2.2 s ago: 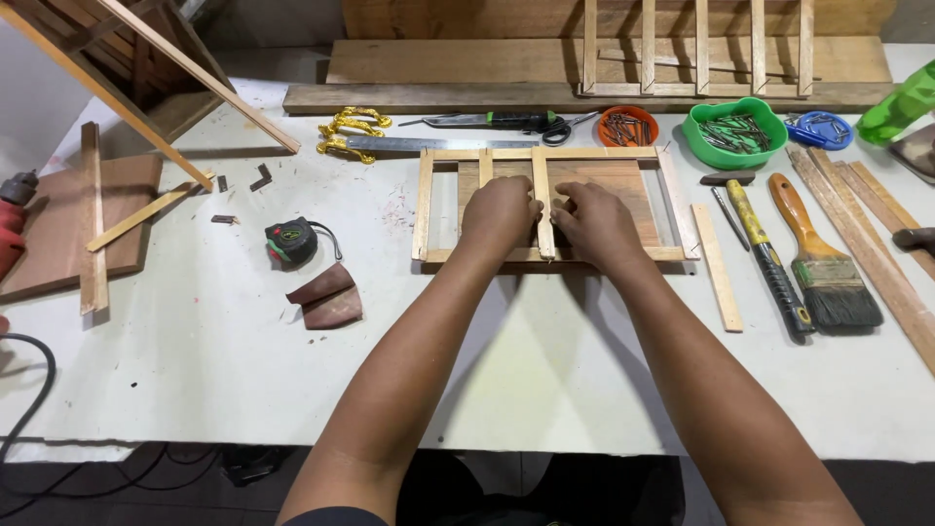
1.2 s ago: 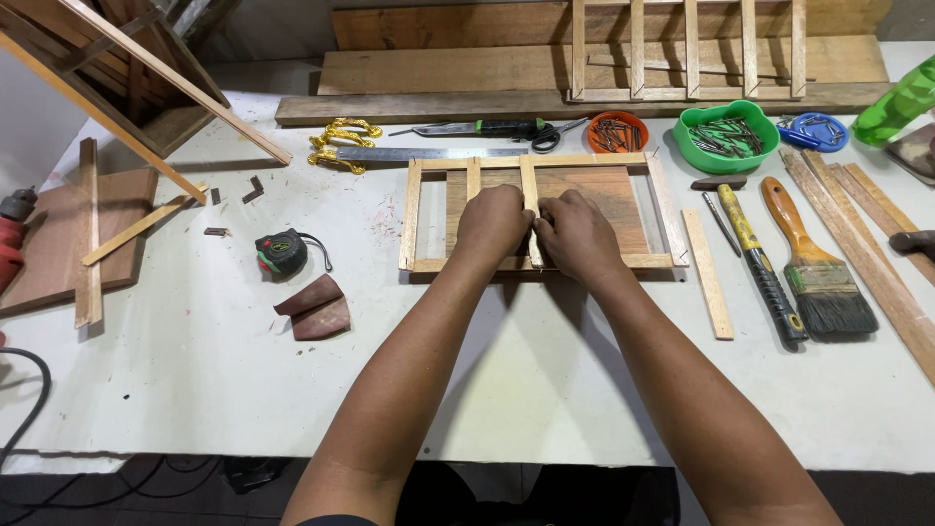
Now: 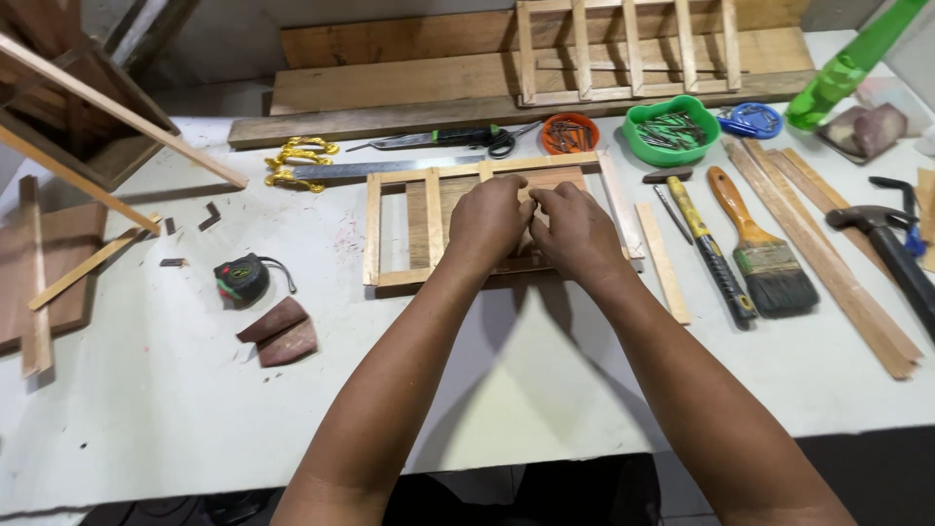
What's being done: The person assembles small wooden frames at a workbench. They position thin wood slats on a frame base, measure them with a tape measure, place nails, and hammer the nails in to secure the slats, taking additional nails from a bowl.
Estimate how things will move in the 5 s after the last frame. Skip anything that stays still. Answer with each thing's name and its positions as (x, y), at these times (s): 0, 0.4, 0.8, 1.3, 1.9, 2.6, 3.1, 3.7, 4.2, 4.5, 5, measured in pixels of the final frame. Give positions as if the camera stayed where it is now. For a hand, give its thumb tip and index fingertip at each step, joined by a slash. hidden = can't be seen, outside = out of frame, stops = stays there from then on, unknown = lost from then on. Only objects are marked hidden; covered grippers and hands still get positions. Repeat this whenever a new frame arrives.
left hand: (529, 205)/(522, 183) (648, 221)/(641, 215) (701, 193)/(690, 185) (660, 114)/(663, 120) (660, 120)/(657, 121) (643, 122)/(649, 122) (661, 112)/(664, 105) (719, 98)/(715, 99) (719, 80)/(718, 90) (708, 86)/(707, 97) (709, 90)/(708, 98)
right hand: (536, 218)/(536, 192) (656, 233)/(658, 213) (705, 204)/(714, 191) (709, 117)/(711, 115) (705, 121)/(696, 121) (690, 132)/(691, 125) (680, 119)/(682, 115) (759, 97)/(756, 98) (767, 111)/(759, 106) (761, 111)/(748, 109) (754, 106)/(741, 97)

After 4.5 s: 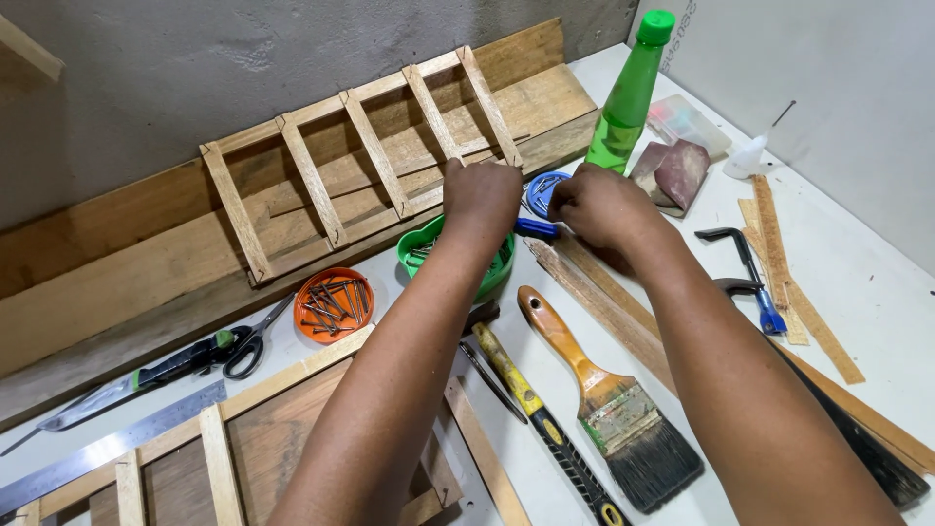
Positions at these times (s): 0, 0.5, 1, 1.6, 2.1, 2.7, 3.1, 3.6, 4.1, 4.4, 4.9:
left hand: (498, 190)/(504, 200) (503, 190)/(508, 197) (504, 187)/(509, 196) (533, 186)/(540, 182) (525, 183)/(531, 181) (525, 185)/(530, 189) (523, 189)/(529, 193) (522, 188)/(528, 193) (525, 190)/(530, 196) (548, 188)/(537, 184) (553, 189)/(543, 186)
right hand: (565, 209)/(553, 205) (556, 205)/(539, 194) (588, 188)/(581, 184) (589, 189)/(579, 179) (580, 191)/(565, 178) (563, 189)/(554, 183) (574, 194)/(563, 186) (569, 186)/(549, 183) (575, 188)/(573, 181) (574, 184)/(571, 178) (568, 193)/(577, 180)

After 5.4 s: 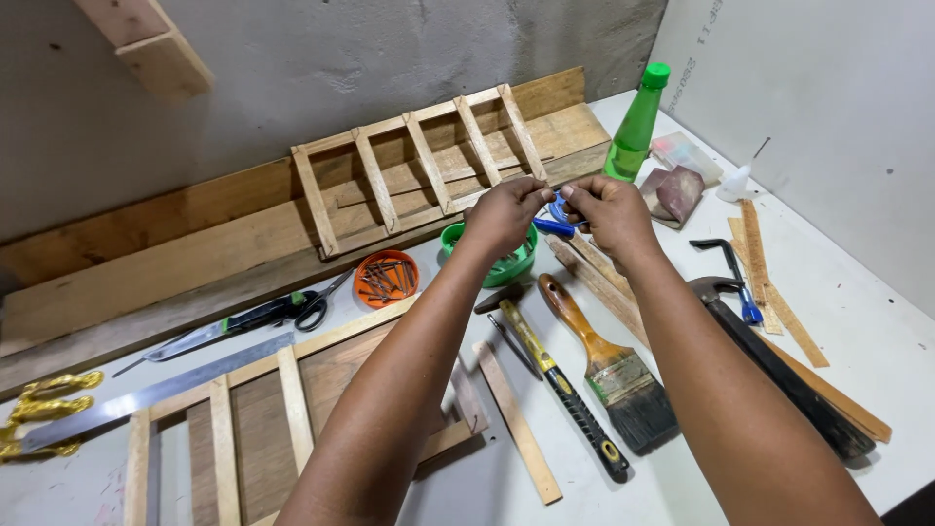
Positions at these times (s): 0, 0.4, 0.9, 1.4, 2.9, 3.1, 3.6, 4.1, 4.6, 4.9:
small steel nail: (557, 191) (478, 237) (328, 315) (305, 332) (296, 340) (290, 340) (294, 340) (298, 358) stops
left hand: (552, 194)/(549, 198) (470, 242)/(469, 241) (327, 318)/(327, 313) (305, 356)/(298, 333) (307, 357)/(297, 335) (305, 358)/(297, 334) (303, 359)/(297, 334) (302, 363)/(288, 333) (387, 376)/(376, 346) (502, 373)/(495, 341)
right hand: (566, 190)/(563, 197) (487, 228)/(483, 233) (331, 305)/(334, 309) (315, 323)/(323, 317) (296, 342)/(304, 332) (291, 346)/(295, 337) (299, 350)/(298, 336) (306, 354)/(304, 335) (388, 367)/(391, 348) (506, 364)/(508, 344)

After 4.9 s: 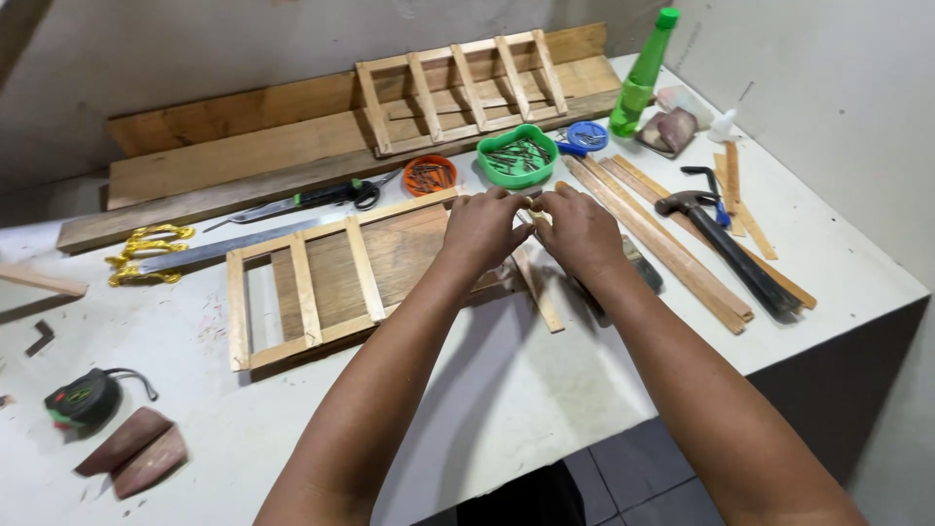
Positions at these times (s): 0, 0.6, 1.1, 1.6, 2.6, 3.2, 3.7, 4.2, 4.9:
small hammer with yellow and black handle: (583, 292) (586, 251) (582, 230) (459, 226) (403, 233) (407, 236) (399, 232) (396, 237) (385, 222)
left hand: (532, 231)/(527, 208) (552, 226)/(560, 220) (544, 202)/(553, 190) (425, 211)/(422, 187) (368, 242)/(352, 218) stops
right hand: (536, 223)/(539, 209) (579, 251)/(580, 236) (563, 231)/(569, 197) (450, 220)/(445, 194) (405, 237)/(401, 213) (410, 245)/(405, 220) (400, 234)/(394, 209) (400, 242)/(390, 216) (394, 226)/(381, 192)

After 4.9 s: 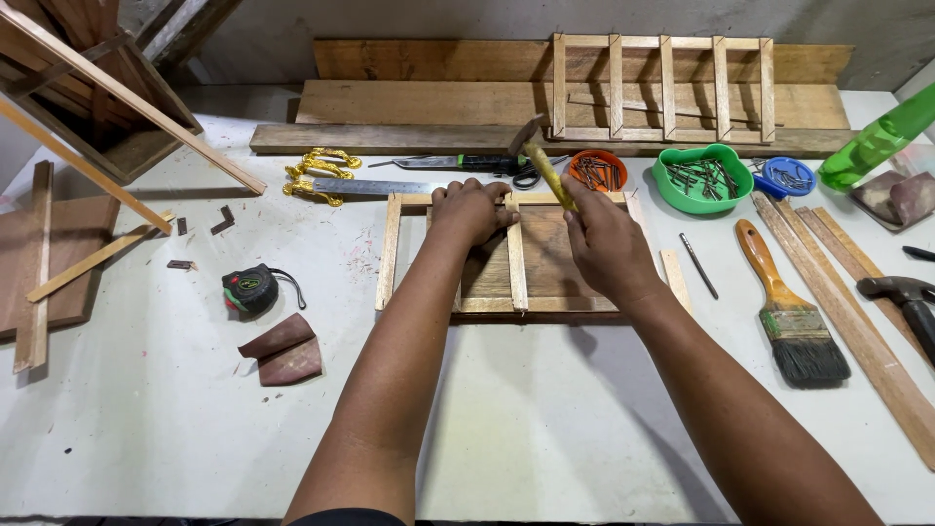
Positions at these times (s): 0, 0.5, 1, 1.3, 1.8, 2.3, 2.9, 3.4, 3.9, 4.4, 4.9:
small hammer with yellow and black handle: (571, 209) (566, 219) (564, 225) (567, 218) (590, 230) (715, 261) (725, 303) (730, 304) stops
left hand: (520, 219)/(508, 189) (521, 219)/(507, 189) (521, 217)/(505, 189) (522, 219)/(509, 189) (524, 212)/(505, 175) (669, 192)/(664, 176) (680, 236)/(679, 236) (672, 238)/(665, 235) (529, 280)/(523, 265) (517, 318)/(501, 306) (516, 319)/(503, 310)
right hand: (568, 213)/(567, 175) (564, 227)/(559, 190) (560, 233)/(556, 199) (565, 227)/(564, 188) (582, 236)/(585, 206) (719, 266)/(728, 236) (741, 308)/(747, 287) (706, 292)/(718, 260) (552, 299)/(552, 273) (520, 312)/(531, 301) (523, 314)/(531, 304)

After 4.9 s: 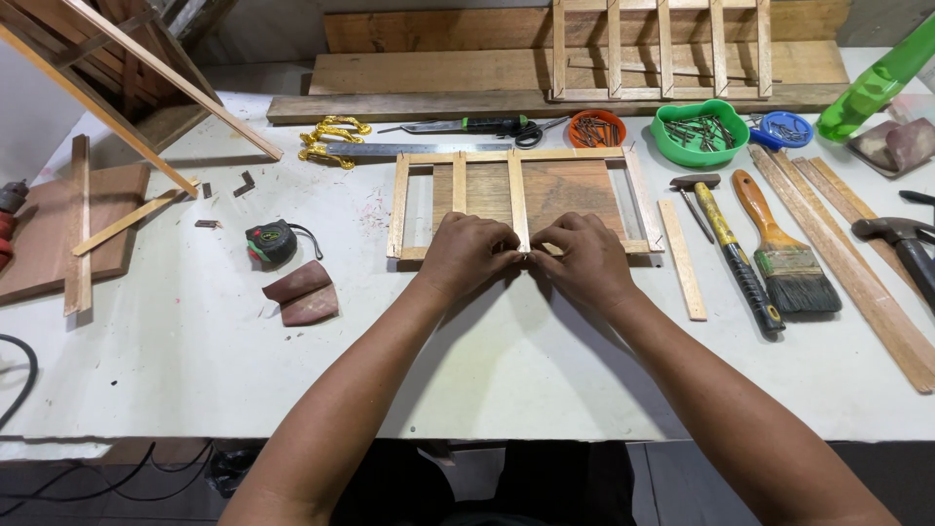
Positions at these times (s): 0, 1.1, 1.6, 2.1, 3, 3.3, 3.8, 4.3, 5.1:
small steel nail: hidden hidden hidden hidden hidden hidden (802, 87) (812, 82) (736, 128)
left hand: (525, 258)/(513, 252) (689, 240)/(677, 225) (783, 210)/(780, 194) (793, 107)/(792, 112) (762, 105)/(757, 111) (772, 95)/(773, 102) (799, 80)/(790, 87) (814, 74)/(803, 82) (737, 118)/(739, 123)
right hand: (532, 255)/(539, 247) (695, 242)/(704, 223) (803, 214)/(811, 196) (844, 118)/(838, 107) (806, 113)/(792, 108) (813, 113)/(809, 107) (811, 90)/(809, 96) (815, 89)/(814, 93) (744, 128)/(738, 133)

